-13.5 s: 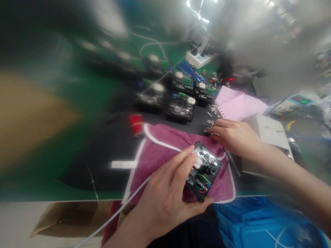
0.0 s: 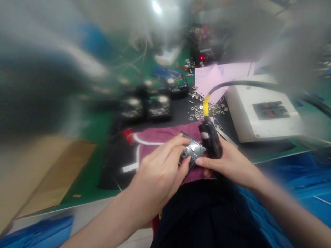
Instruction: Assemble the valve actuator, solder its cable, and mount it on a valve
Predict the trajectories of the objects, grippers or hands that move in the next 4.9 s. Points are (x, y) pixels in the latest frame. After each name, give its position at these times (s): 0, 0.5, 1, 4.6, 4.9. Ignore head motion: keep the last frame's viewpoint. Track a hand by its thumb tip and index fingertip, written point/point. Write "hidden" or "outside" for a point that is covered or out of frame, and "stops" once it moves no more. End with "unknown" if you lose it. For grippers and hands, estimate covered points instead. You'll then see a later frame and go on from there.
small black cylindrical shaft piece: (185, 154) (185, 153) (186, 155) (179, 145) (178, 146)

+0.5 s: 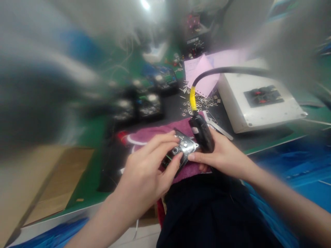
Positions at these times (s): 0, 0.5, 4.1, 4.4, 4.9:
small black cylindrical shaft piece: (176, 151) (178, 153) (170, 143) (169, 144) (171, 146)

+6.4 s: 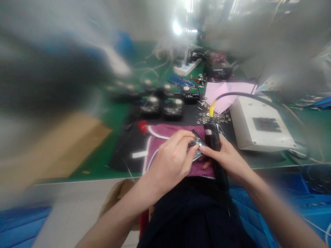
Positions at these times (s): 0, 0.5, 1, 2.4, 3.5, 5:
black valve actuator with circuit board: (197, 146) (190, 149) (191, 149) (194, 151) (189, 151) (184, 149)
black electric screwdriver with yellow-collared cord: (215, 149) (215, 149) (214, 147) (217, 146) (214, 149) (207, 146)
small black cylindrical shaft piece: (192, 144) (179, 142) (165, 139) (151, 136) (161, 155) (161, 154)
left hand: (196, 149)/(198, 144) (175, 133)/(177, 129) (167, 139)/(168, 134) (147, 136)/(158, 128) (172, 152)/(169, 146) (170, 151)/(169, 142)
right hand: (199, 149)/(204, 142) (200, 149)/(205, 144) (199, 150)/(205, 145) (201, 152)/(207, 144) (199, 155)/(203, 143) (191, 151)/(201, 144)

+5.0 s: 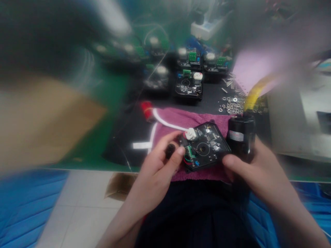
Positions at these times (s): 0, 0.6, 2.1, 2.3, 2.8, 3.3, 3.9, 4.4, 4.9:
black valve actuator with circuit board: (204, 147) (206, 151) (204, 154) (204, 154) (204, 156) stops
black electric screwdriver with yellow-collared cord: (241, 148) (261, 170) (260, 173) (260, 174) (260, 173) (262, 177) (260, 177) (258, 175) (257, 174)
small black cylindrical shaft piece: (170, 150) (169, 150) (164, 151) stops
left hand: (184, 148)/(181, 134) (211, 185)/(184, 126) (198, 195)/(184, 129) (199, 195)/(184, 129) (199, 199)/(183, 127) (196, 199)/(185, 129) stops
right hand: (218, 155)/(227, 141) (224, 171)/(232, 152) (221, 174)/(231, 181) (218, 174)/(229, 181) (214, 180)/(228, 165) (215, 182)/(231, 178) (217, 183)/(236, 189) (217, 178)/(229, 174) (219, 178)/(226, 165)

